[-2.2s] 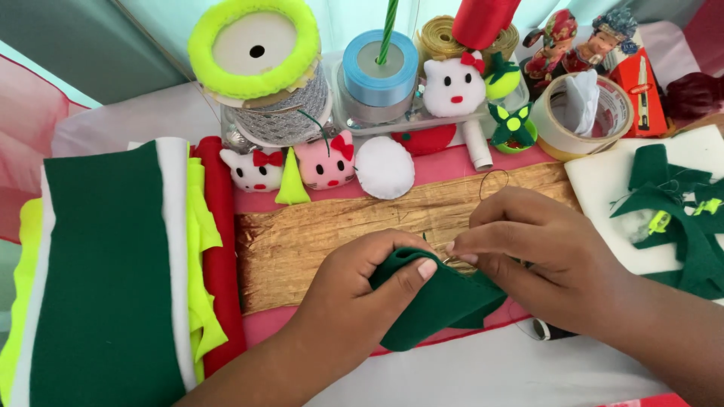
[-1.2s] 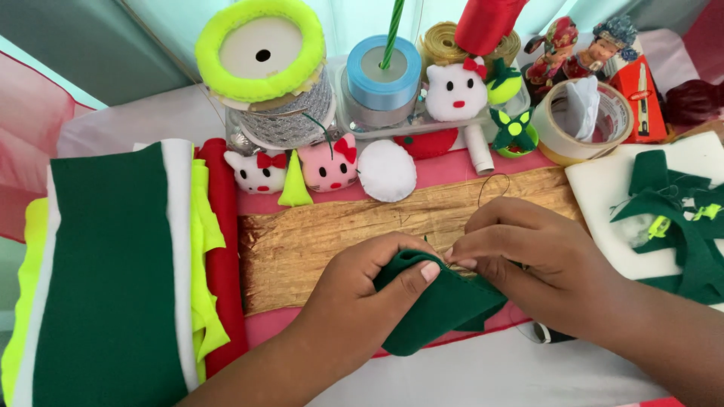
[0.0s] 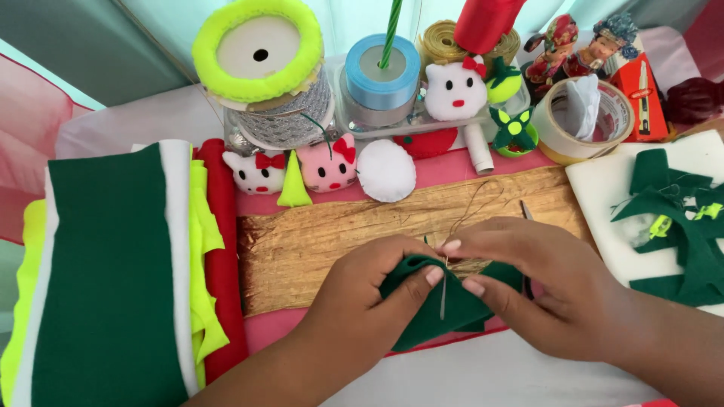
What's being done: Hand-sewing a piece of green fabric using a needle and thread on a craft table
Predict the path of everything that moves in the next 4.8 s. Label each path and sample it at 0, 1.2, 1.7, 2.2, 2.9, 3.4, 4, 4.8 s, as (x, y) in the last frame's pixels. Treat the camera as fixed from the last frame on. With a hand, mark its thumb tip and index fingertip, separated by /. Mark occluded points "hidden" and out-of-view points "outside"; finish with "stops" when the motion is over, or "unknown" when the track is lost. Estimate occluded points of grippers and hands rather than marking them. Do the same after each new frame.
green felt piece: (450, 303) (451, 296) (438, 264) (436, 266) (452, 276) (434, 283) (455, 283) (412, 187)
left hand: (437, 269)/(446, 259) (424, 260)/(427, 261) (393, 228)/(399, 231) (404, 244)/(409, 242) (412, 241)/(378, 287) (397, 229)/(411, 220) (422, 247)/(436, 239) (393, 242)/(402, 227)
right hand: (474, 284)/(450, 242) (660, 117)/(685, 105) unknown

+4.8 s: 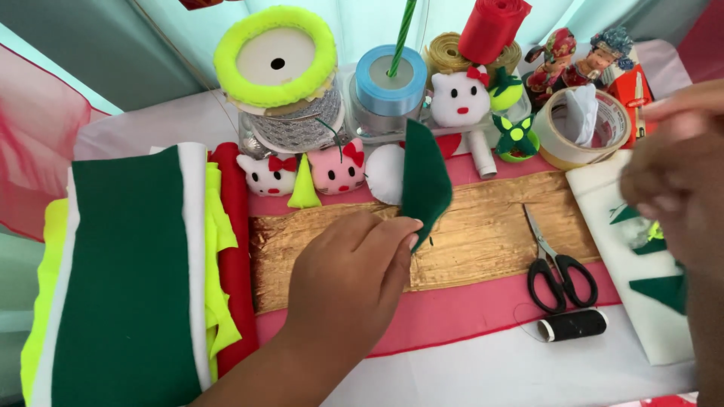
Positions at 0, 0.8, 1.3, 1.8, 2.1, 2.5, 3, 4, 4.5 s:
green felt piece: (424, 187) (422, 188) (424, 192) (443, 242) (442, 246) (428, 234) stops
sewing needle with thread: hidden hidden hidden hidden (536, 243) hidden hidden (511, 225) (514, 226)
left hand: (406, 238)/(414, 224) (387, 233)/(397, 216) (390, 238)/(399, 225) (402, 238)/(403, 229) (398, 224)/(406, 217) (372, 204)/(379, 197) (375, 206)/(385, 196) (380, 210)/(383, 189) (380, 211)/(386, 191)
right hand: (666, 135)/(632, 122) (641, 143)/(649, 111) unknown

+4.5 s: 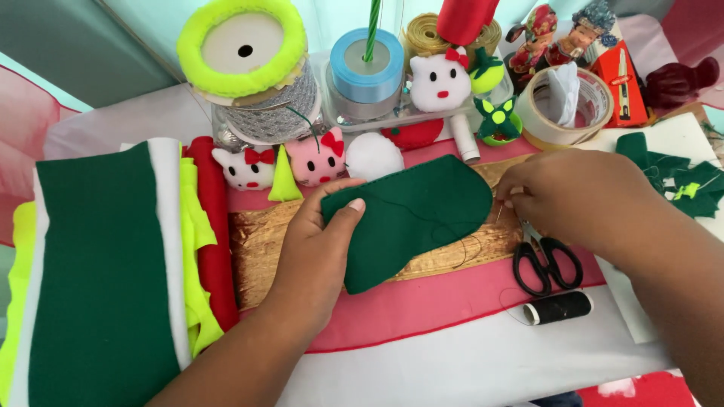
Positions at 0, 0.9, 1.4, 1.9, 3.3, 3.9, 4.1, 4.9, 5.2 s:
green felt piece: (407, 218) (407, 217) (406, 215) (408, 218) (433, 242) (438, 234) stops
sewing needle with thread: (500, 211) hidden hidden hidden (451, 263) stops
left hand: (359, 201)/(366, 181) (358, 201)/(366, 182) (354, 200)/(366, 183) (358, 203)/(369, 186) (423, 257)/(431, 241) (431, 263)/(436, 246) (430, 263)/(435, 246) (424, 266)/(429, 250) (428, 269)/(422, 258)
right hand: (527, 192)/(503, 202) (505, 194)/(517, 203) (519, 203)/(534, 215) (526, 201)/(525, 215) (471, 275)/(458, 271) (469, 275)/(459, 275) stops

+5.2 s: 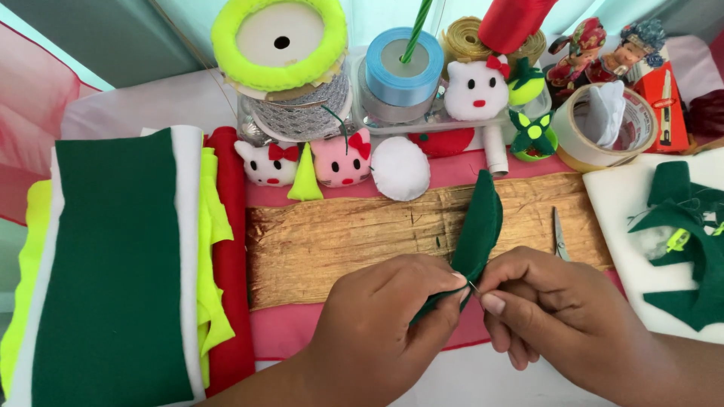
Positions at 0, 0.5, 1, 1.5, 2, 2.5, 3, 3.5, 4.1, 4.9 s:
green felt piece: (472, 253) (473, 246) (472, 242) (451, 285) (470, 276) (471, 277) (467, 277) (466, 281) (475, 282) (478, 289)
sewing needle with thread: (473, 287) (472, 288) (463, 274) (459, 286) (479, 300) (475, 299) (471, 292) (467, 259) (591, 183) hidden
left hand: (458, 295)/(454, 283) (456, 294)/(449, 299) (451, 291)/(455, 281) (451, 270)/(451, 258) (465, 285)/(469, 270) (469, 288)/(471, 273) (458, 284)/(462, 273) (465, 289)/(469, 280) (454, 284)/(461, 279) (454, 289)/(461, 283)
right hand: (492, 300)/(480, 303) (486, 296)/(482, 306) (484, 289)/(473, 297) (496, 360)/(479, 240) (484, 375)/(466, 266) (470, 346)/(471, 267) (465, 352)/(477, 259) (472, 308)/(469, 263) (613, 160)/(607, 171) outside

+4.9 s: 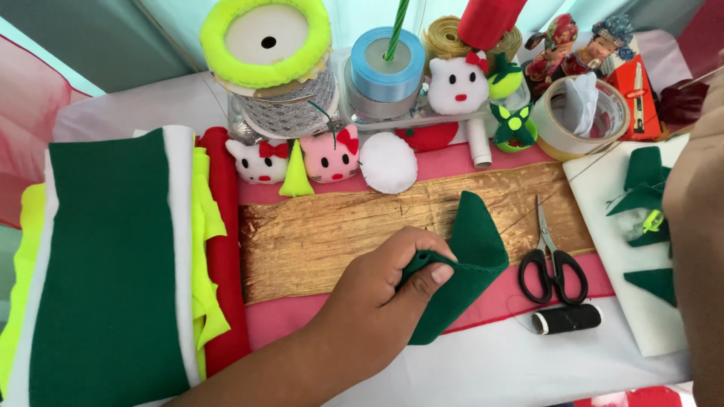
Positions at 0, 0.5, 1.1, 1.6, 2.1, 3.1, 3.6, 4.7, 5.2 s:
green felt piece: (464, 269) (471, 272) (484, 282) (470, 271) (467, 275) (464, 280) (458, 283) (459, 286) (452, 286)
sewing needle with thread: hidden hidden hidden (491, 219) (469, 253) (464, 257) (460, 250) (460, 246) (457, 242)
left hand: (441, 270)/(448, 264) (448, 272)/(456, 272) (458, 282)/(469, 281) (458, 269)/(459, 265) (449, 254)/(454, 253) (449, 259)/(454, 258) (446, 255)/(452, 259) (447, 255)/(453, 259) (444, 250)/(450, 252)

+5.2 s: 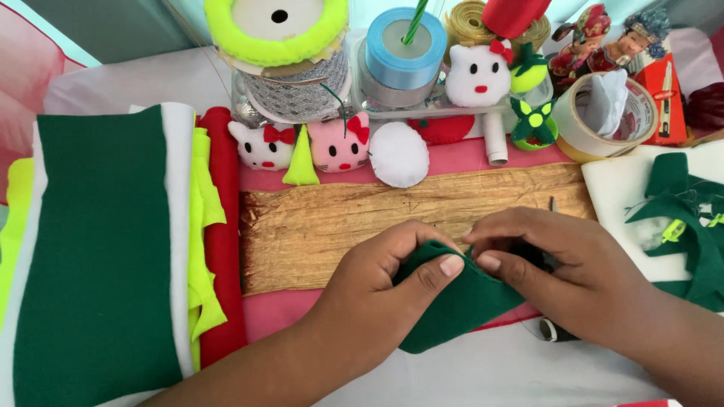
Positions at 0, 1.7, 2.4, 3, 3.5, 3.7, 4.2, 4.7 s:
green felt piece: (462, 296) (466, 271) (471, 268) (474, 268) (478, 256) (479, 254) (475, 269) (487, 277)
sewing needle with thread: (468, 249) hidden (480, 269) (479, 269) (478, 271) (479, 274) (485, 279) (485, 269)
left hand: (457, 259)/(461, 261) (443, 245)/(436, 250) (459, 261)/(452, 264) (458, 267)/(458, 260) (462, 278)/(463, 267) (465, 283)/(466, 268) (458, 263)/(456, 252) (476, 286)/(477, 278)
right hand: (488, 262)/(469, 238) (700, 218)/(644, 239) (500, 290)/(488, 284) (500, 289)/(486, 285) (498, 291)/(486, 291) (495, 291)/(482, 292) (528, 326)/(534, 241) (540, 304)/(508, 245)

